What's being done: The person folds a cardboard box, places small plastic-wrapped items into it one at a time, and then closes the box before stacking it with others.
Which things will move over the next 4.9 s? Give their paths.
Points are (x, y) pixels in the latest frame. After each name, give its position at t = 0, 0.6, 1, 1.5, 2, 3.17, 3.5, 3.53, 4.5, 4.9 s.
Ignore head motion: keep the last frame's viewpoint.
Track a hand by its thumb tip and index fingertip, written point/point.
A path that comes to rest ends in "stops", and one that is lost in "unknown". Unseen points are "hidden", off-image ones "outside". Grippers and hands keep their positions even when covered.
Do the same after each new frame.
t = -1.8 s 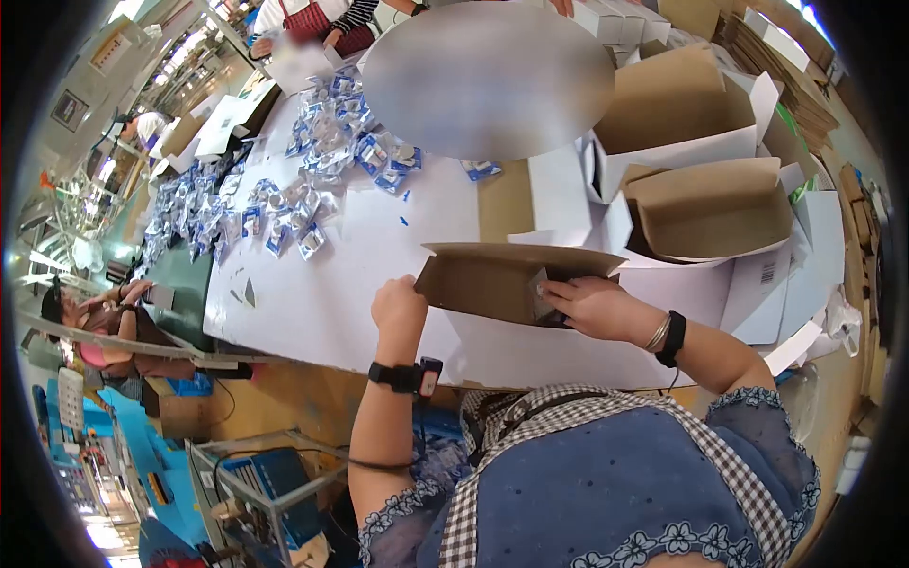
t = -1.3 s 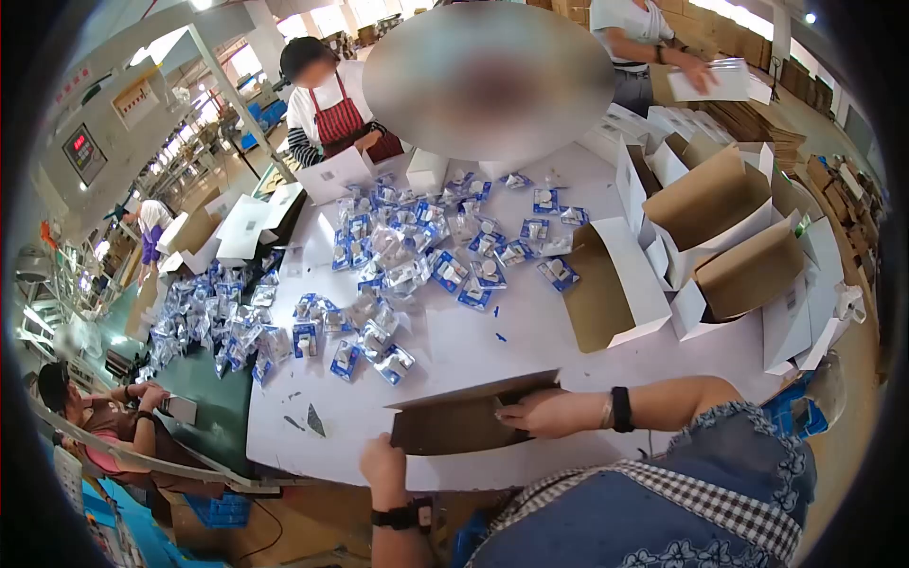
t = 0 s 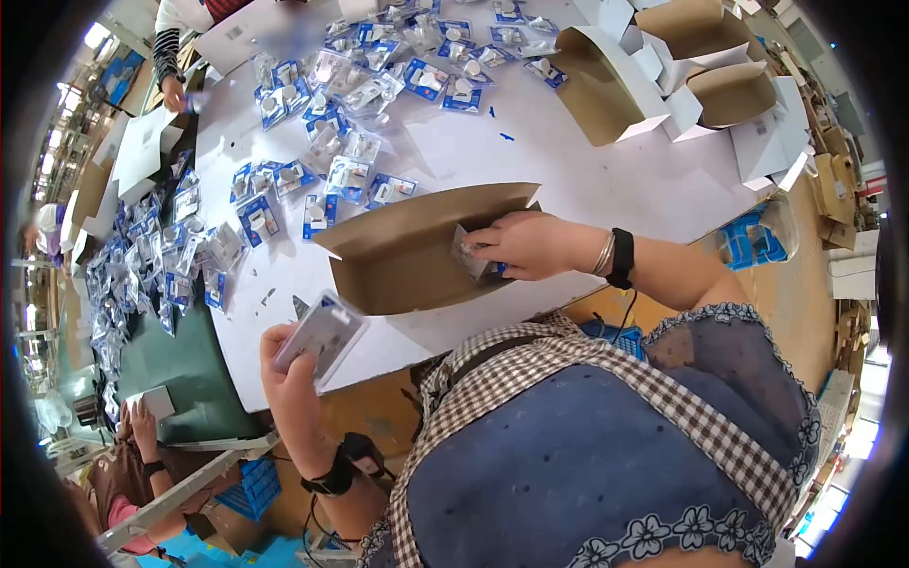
blue and clear blister pack: (321, 338) (413, 272) (447, 256) (411, 263) (402, 270) (425, 255) (433, 249) (434, 249) (451, 265) (448, 260)
left hand: (309, 348)/(302, 325) (401, 250)/(395, 248) (448, 250)/(427, 245) (412, 278)/(409, 253) (406, 274)/(395, 266) (440, 270)/(421, 248) (422, 257)/(412, 245) (423, 258)/(413, 247) (349, 272)/(350, 255) (330, 218)/(317, 187)
right hand: (509, 272)/(482, 255) (504, 279)/(479, 255) (506, 279)/(483, 254) (507, 276)/(483, 254) (507, 277)/(482, 256) (504, 279)/(478, 253) (505, 280)/(476, 254) (505, 281)/(476, 254) (478, 287)/(455, 266) (479, 281)/(455, 261)

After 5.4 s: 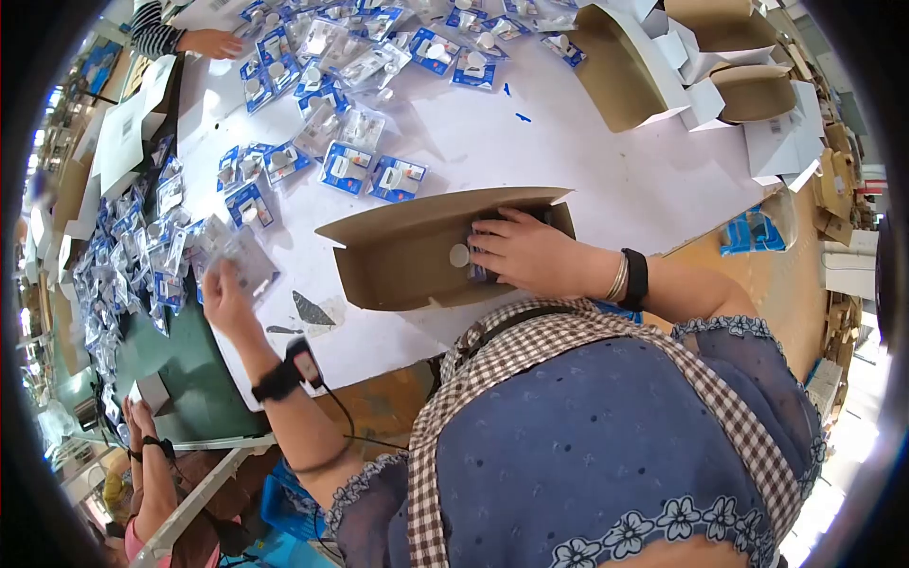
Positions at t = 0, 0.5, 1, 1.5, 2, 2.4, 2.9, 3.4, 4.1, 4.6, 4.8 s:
bunch of blister packs: (500, 253) (501, 253) (502, 247) (505, 251) (506, 251) (511, 252) (510, 249) (512, 239) (514, 247) (540, 238) (541, 236)
blue and clear blister pack: (239, 261) (420, 267) (447, 247) (460, 254) (460, 248) (462, 252) (460, 258) (459, 252) (464, 257) hidden hidden
blue and clear blister pack: (249, 207) (249, 207) (249, 207) (249, 207) (249, 207) (249, 207) (249, 207) (247, 198) (418, 264) (445, 262) (447, 261)
left hand: (224, 265)/(226, 259) (396, 252)/(402, 239) (430, 252)/(430, 224) (430, 239)/(444, 227) (462, 249)/(437, 222) (453, 253)/(435, 218) (230, 225)/(229, 218) (261, 191)/(232, 197) (409, 286)/(403, 284) (424, 276)/(418, 267) (260, 239)/(265, 232)
right hand: (504, 279)/(478, 256) (505, 280)/(478, 259) (503, 279)/(479, 258) (504, 280)/(486, 259) (506, 278)/(491, 257) (497, 283)/(460, 251) (492, 284)/(457, 252) (494, 280)/(456, 246) (497, 282)/(461, 256) (479, 286)/(443, 258) (486, 282)/(450, 253)

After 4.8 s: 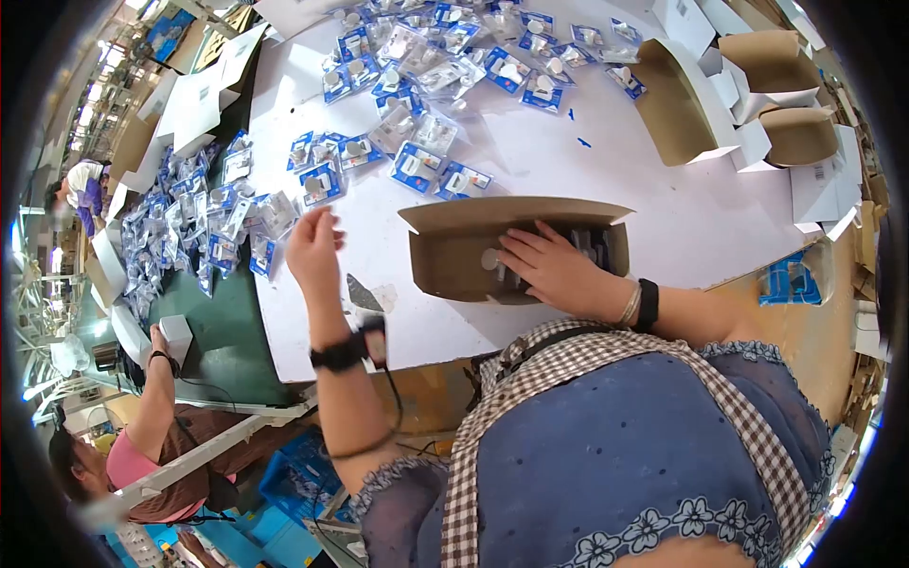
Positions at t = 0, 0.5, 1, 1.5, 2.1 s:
blue and clear blister pack: (320, 183) (321, 173) (275, 240) (487, 238) (482, 255)
left hand: (331, 214)/(336, 210) (343, 182)/(310, 173) (268, 256)/(263, 243) (466, 238)/(448, 219) (477, 253)/(466, 235)

